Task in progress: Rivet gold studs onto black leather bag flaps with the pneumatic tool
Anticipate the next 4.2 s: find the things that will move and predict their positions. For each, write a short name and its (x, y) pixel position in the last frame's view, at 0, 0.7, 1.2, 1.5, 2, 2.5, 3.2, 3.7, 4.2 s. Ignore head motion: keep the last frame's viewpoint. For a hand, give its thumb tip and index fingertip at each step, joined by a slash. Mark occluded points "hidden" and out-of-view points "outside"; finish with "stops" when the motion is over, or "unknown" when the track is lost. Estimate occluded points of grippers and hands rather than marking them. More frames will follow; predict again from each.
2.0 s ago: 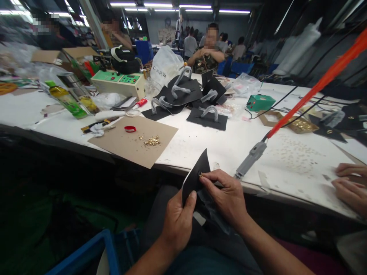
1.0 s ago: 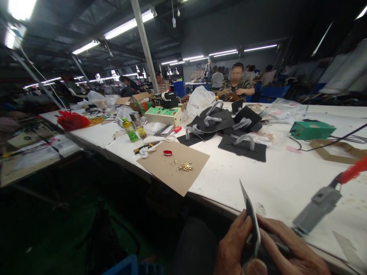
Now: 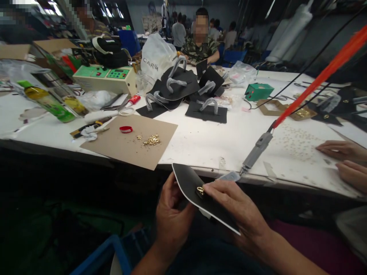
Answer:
black leather bag flap with wrapped handle: (204, 202) (228, 227) (223, 210) (215, 192) (215, 202) (218, 199) (214, 188) (218, 193) (215, 193)
gold ring stud: (200, 191) (219, 209) (216, 198) (214, 196) (210, 192) (212, 190) hidden hidden hidden
left hand: (200, 196)/(178, 173) (216, 222)/(224, 212) (216, 209)/(221, 204) (209, 195)/(214, 194) (205, 202)/(212, 188) (208, 198)/(213, 194) (208, 162)/(206, 160) (208, 162)/(207, 158) (206, 158)/(205, 150)
right hand: (216, 211)/(205, 190) (231, 236)/(219, 205) (228, 207)/(214, 196) (217, 194)/(208, 192) (221, 204)/(209, 190) (220, 199)/(210, 189) (211, 162)/(211, 163) (211, 161)/(211, 162) unknown

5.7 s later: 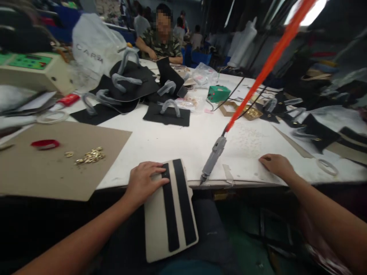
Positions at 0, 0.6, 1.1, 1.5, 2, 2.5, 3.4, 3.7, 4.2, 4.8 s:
black leather bag flap with wrapped handle: (170, 209) (166, 214) (164, 217) (163, 218) (163, 216) (167, 212) (165, 215) stops
grey pneumatic driver on orange strap: (213, 157) (213, 157) (213, 157) (213, 157) (213, 157) (213, 157) (181, 151) (177, 153) (171, 151) (173, 148)
right hand: (259, 160)/(259, 162) (260, 159)/(259, 161) (167, 177)/(168, 180) (163, 177)/(164, 180) (162, 176)/(165, 178) (209, 164)/(217, 161) (156, 155)/(160, 150) (154, 158)/(159, 159) (147, 161)/(157, 165) (149, 160)/(154, 160)

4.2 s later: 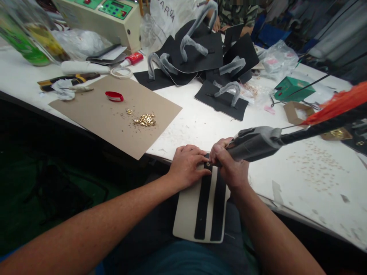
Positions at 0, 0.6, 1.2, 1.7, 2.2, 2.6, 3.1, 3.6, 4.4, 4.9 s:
black leather bag flap with wrapped handle: (202, 200) (202, 201) (202, 200) (202, 199) (203, 204) (203, 200) (205, 197) (206, 187) (209, 163) (214, 188)
grey pneumatic driver on orange strap: (249, 146) (256, 144) (259, 149) (259, 144) (265, 152) (269, 156) (283, 159) stops
left hand: (210, 172)/(209, 164) (211, 173)/(209, 164) (211, 170)/(210, 165) (212, 171)/(209, 165) (211, 171)/(210, 162) (209, 171)/(208, 155) (209, 169)/(208, 148) (210, 169)/(208, 142) (205, 169)/(200, 140) (206, 187)/(212, 185)

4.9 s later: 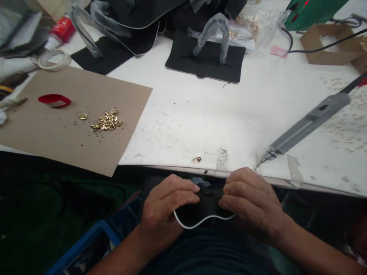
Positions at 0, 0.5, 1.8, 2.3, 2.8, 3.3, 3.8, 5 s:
black leather bag flap with wrapped handle: (205, 205) outside outside outside outside outside outside outside
gold ring stud: (197, 160) (197, 160) (197, 160) (197, 160) (196, 160) (192, 164) (199, 163) outside
left hand: (196, 202)/(200, 204) outside outside outside outside outside outside outside
right hand: (226, 204)/(221, 207) outside outside (217, 181)/(213, 176) (197, 165)/(194, 163) (194, 171)/(196, 170) (195, 179)/(202, 169) outside

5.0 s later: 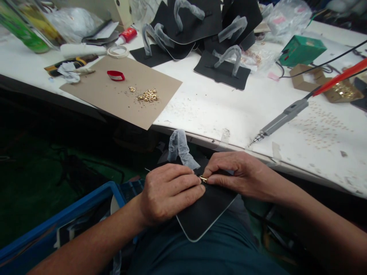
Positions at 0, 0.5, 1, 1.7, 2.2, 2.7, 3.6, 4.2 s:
black leather bag flap with wrapped handle: (198, 199) (199, 196) (204, 186) (209, 166) (197, 153) (195, 154) stops
gold ring stud: (203, 180) (201, 179) (202, 171) hidden hidden hidden hidden hidden
left hand: (199, 192)/(204, 190) (197, 191)/(203, 189) (200, 186)/(206, 181) (209, 163)/(212, 162) (211, 130)/(208, 126) (208, 128)/(203, 102) (210, 128)/(213, 125) (211, 128)/(213, 124)
right hand: (207, 181)/(204, 185) (203, 180)/(199, 182) (213, 208)/(199, 174) (221, 165)/(211, 164) (215, 130)/(219, 132) (213, 130)/(216, 131) (217, 124)/(221, 112) (269, 113)/(270, 117)

